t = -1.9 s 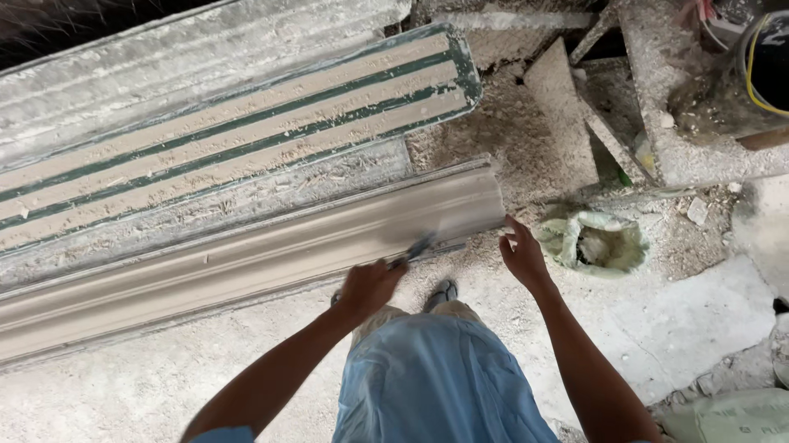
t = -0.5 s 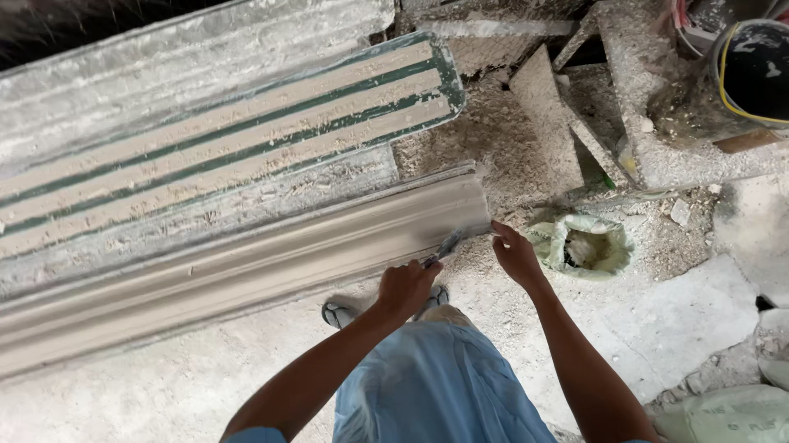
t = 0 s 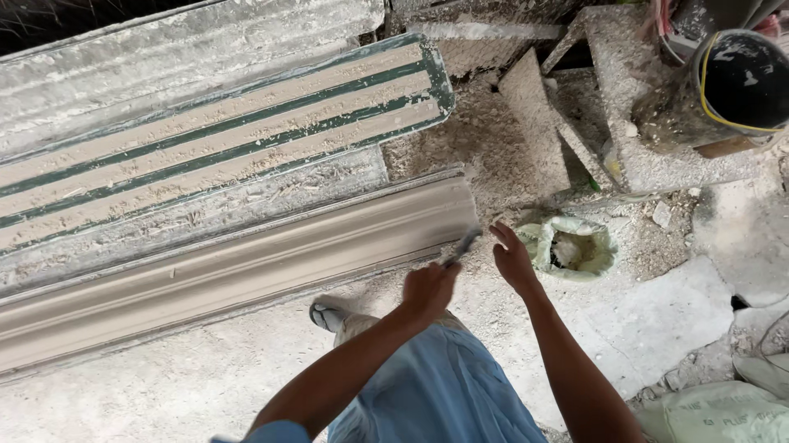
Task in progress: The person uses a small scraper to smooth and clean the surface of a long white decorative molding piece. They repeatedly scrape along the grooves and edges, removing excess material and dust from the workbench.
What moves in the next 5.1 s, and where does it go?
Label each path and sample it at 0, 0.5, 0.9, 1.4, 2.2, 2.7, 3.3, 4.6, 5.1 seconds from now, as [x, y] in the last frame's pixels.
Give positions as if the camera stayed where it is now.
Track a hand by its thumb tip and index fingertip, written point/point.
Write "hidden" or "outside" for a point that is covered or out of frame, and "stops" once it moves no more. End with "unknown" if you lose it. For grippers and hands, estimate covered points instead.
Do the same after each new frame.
small dark metal scraper: [461, 249] [472, 244] [365, 310] outside outside outside outside outside outside
left hand: [453, 273]/[458, 264] [475, 258]/[471, 261] [359, 334]/[354, 305] outside outside outside outside outside outside
right hand: [496, 245]/[496, 220] [502, 237]/[505, 234] [458, 261]/[472, 277] [193, 366]/[196, 359] outside outside outside outside outside

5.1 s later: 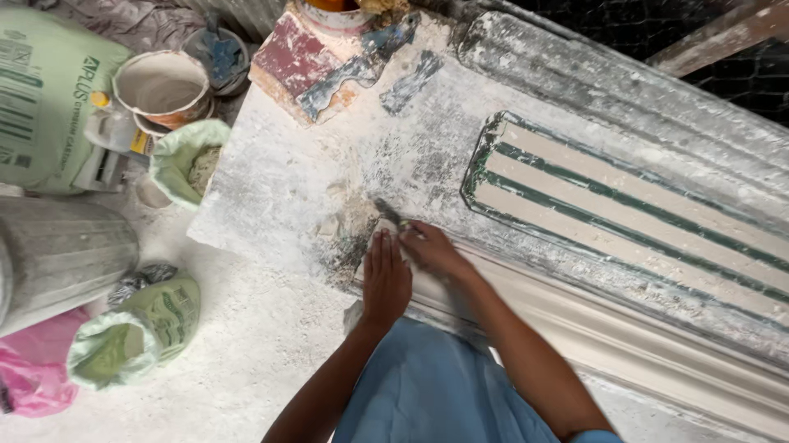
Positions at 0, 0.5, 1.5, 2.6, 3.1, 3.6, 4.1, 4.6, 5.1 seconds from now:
small dark metal scraper: [394, 218] [380, 215] [478, 259] [470, 269] [505, 284] [430, 242] [398, 232] [499, 271] [584, 318]
left hand: [404, 264]/[390, 238] [395, 259]/[395, 240] [457, 269]/[457, 254] [440, 265]/[452, 260] [483, 286]/[476, 283] [423, 243]/[423, 233] [389, 240]/[394, 222] [472, 273]/[497, 270] [558, 318]/[563, 316]
right hand: [406, 238]/[404, 236] [395, 226]/[388, 239] [611, 341]/[636, 349] [626, 352]/[640, 353] [622, 349]/[635, 343] [619, 354]/[630, 346] [618, 354]/[628, 347] [624, 355]/[635, 346] [622, 354]/[637, 346]

